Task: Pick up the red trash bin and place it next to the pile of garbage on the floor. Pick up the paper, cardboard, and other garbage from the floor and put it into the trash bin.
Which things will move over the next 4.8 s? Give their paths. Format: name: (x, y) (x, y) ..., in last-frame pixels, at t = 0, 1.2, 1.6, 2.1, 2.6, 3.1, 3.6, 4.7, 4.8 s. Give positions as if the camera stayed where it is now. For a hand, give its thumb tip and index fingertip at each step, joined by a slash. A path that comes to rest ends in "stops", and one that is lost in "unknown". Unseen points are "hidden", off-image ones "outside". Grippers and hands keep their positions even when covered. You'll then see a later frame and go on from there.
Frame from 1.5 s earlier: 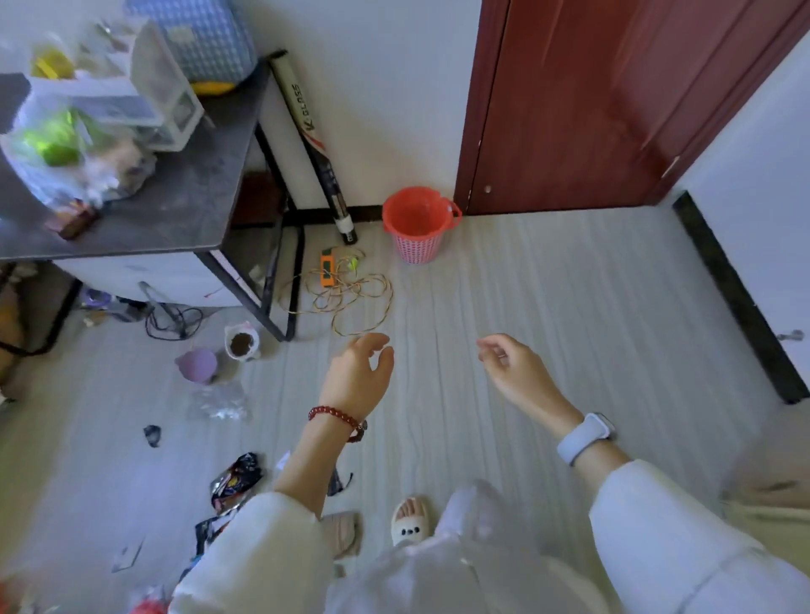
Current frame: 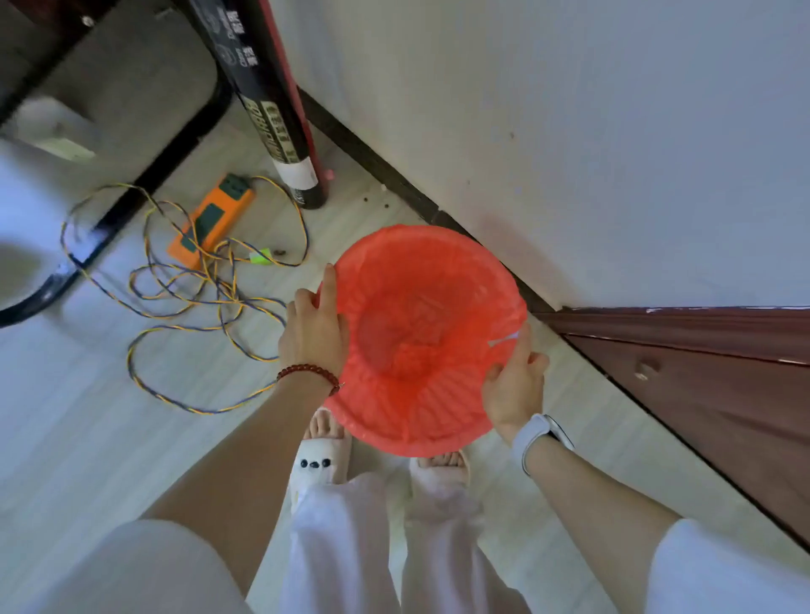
red trash bin with liner: (421, 339) hidden hidden outside outside outside outside outside outside

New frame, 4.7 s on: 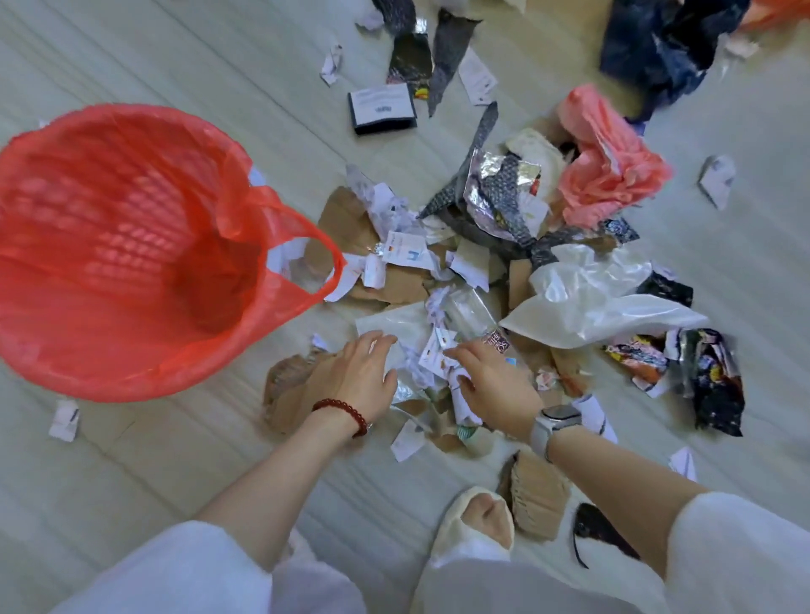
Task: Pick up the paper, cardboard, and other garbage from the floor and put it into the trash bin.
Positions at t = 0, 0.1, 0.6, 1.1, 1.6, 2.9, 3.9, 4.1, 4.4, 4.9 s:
translucent plastic sheet: (399, 329) (399, 329) (403, 353) (389, 349) (160, 184) (194, 284) stops
crumpled white paper scrap: (439, 308) (439, 308) (445, 318) (450, 311) (275, 99) hidden hidden hidden hidden hidden
green striped paper scraps: (466, 434) (466, 434) (466, 434) (466, 434) (466, 434) (404, 397) (368, 413) (364, 414) (369, 402) (360, 369)
rolled white paper scrap: (463, 403) (463, 403) (463, 403) (463, 403) (463, 403) (472, 403) (431, 429) (414, 427) (413, 427) (406, 437)
left hand: (392, 367)/(392, 333) (401, 365)/(390, 313) (383, 338)/(377, 315) (362, 326)/(379, 314) outside (377, 389)/(385, 381) (385, 403)/(373, 355) (381, 425)/(395, 356) (362, 420)/(375, 390) (340, 394)/(356, 385)
right hand: (464, 368)/(448, 350) (452, 385)/(425, 347) (462, 363)/(451, 357) (469, 315)/(458, 303) (309, 128)/(275, 99) (467, 445)/(465, 417) (418, 466)/(429, 444) (412, 471)/(403, 430) (416, 456)/(410, 441) (410, 459)/(411, 451)

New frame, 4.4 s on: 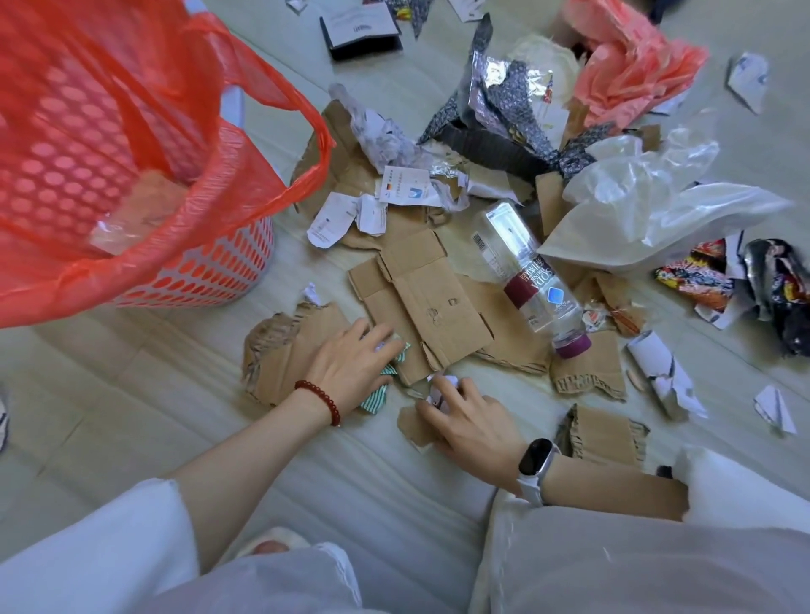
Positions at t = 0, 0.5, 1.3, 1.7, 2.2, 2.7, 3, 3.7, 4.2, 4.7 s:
green striped paper scraps: (381, 384) (367, 337) (56, 163) (56, 163) (56, 163) (56, 163) (56, 163) hidden hidden hidden
bunch of white paper tags: (348, 218) (348, 218) (348, 218) (348, 218) (348, 218) (337, 229) (428, 147) (388, 225) (397, 220) outside
crumpled whitish wrapper: (377, 133) (377, 133) (377, 133) (377, 133) (377, 133) (377, 133) (377, 133) (378, 139) (381, 156) outside
left hand: (377, 392)/(388, 352) (346, 346)/(365, 335) outside (211, 207)/(231, 178) (302, 288)/(313, 253) (317, 293)/(327, 288) (324, 226)/(348, 219) (371, 179)/(394, 152) (345, 177)/(368, 162) outside
right hand: (449, 431)/(439, 412) (444, 430)/(443, 421) (55, 1)/outside (326, 170)/(290, 137) (367, 224)/(351, 195) (356, 235)/(360, 240) (442, 145)/(442, 153) (402, 250)/(407, 208) (430, 221)/(421, 220) outside

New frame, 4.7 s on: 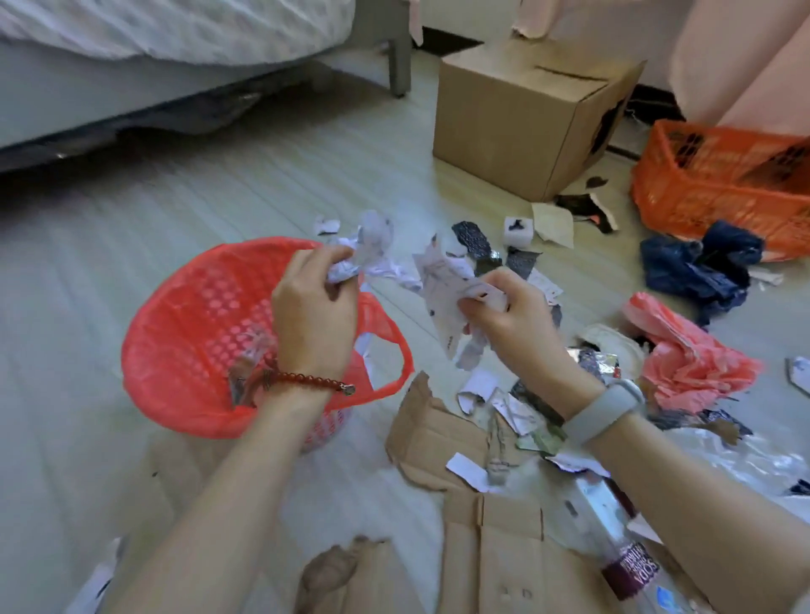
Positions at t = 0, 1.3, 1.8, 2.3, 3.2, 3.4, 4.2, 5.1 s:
folded white paper piece: (477, 389) (477, 389) (477, 389) (481, 384) (474, 396) (482, 390) (268, 303) hidden
silver foil wrapper with scraps: (592, 365) (592, 365) (592, 365) (592, 365) (575, 370) (592, 364) (323, 229) (285, 343)
left hand: (344, 274)/(349, 249) (472, 473)/(477, 458) (449, 421)/(458, 406) (484, 401)/(483, 376) (467, 404)/(475, 385) (474, 400)/(481, 380) (261, 300)/(261, 275) (134, 580)/(111, 549)
right hand: (465, 298)/(467, 305) (558, 483)/(565, 473) (518, 441)/(505, 410) (547, 448)/(528, 433) (576, 399)/(575, 399) (593, 386)/(602, 397) (328, 244)/(313, 237) (254, 559)/(237, 515)

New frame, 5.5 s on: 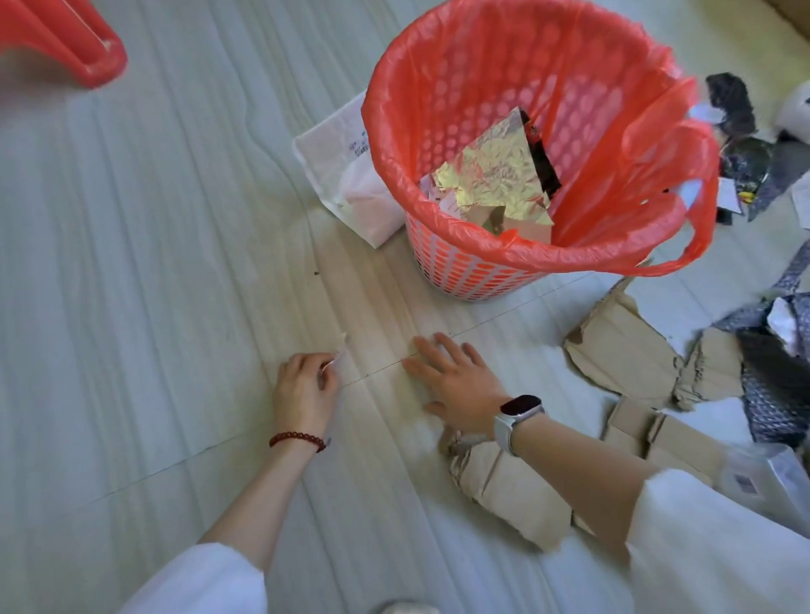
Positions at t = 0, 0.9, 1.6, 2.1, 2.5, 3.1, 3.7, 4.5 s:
dark bubble wrap strip: (772, 386) hidden (778, 434) outside outside (698, 327) (722, 385) (770, 326)
gray bubble wrap piece: (793, 324) (793, 324) (793, 324) (793, 324) (793, 324) (793, 324) (793, 324) outside
left hand: (326, 373)/(332, 362) (763, 246)/(782, 219) (770, 400)/(801, 372) outside outside (742, 280)/(775, 283) (753, 340)/(735, 302) (783, 273)/outside
right hand: (427, 400)/(404, 353) (727, 356)/(697, 336) outside outside outside outside (803, 363)/outside outside

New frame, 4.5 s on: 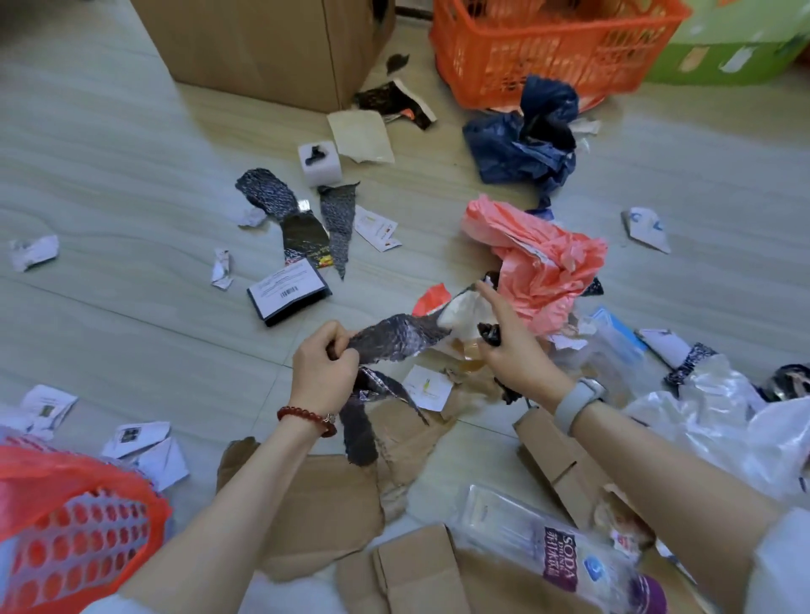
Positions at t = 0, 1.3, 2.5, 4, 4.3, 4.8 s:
red trash bin with liner: (70, 525) (70, 525) (70, 525) outside (101, 381) (200, 304)
dark bubble wrap strip: (361, 418) (334, 443) (309, 465) (184, 352) stops
small dark bubble wrap piece: (494, 342) (511, 391) (541, 437) hidden hidden hidden
gray bubble wrap piece: (395, 338) (368, 376) (392, 490) (211, 323) stops
cream crumpled tissue: (466, 313) (471, 353) (512, 392) hidden hidden hidden
square white label: (428, 387) (428, 387) (432, 422) hidden hidden hidden
left hand: (342, 356)/(337, 357) (324, 369)/(348, 360) (414, 432)/(406, 441) outside outside (351, 276)/(360, 248)
right hand: (476, 339)/(474, 280) (504, 344)/(485, 333) (513, 378)/(510, 377) outside (208, 313)/(180, 265) (467, 224)/(454, 195)

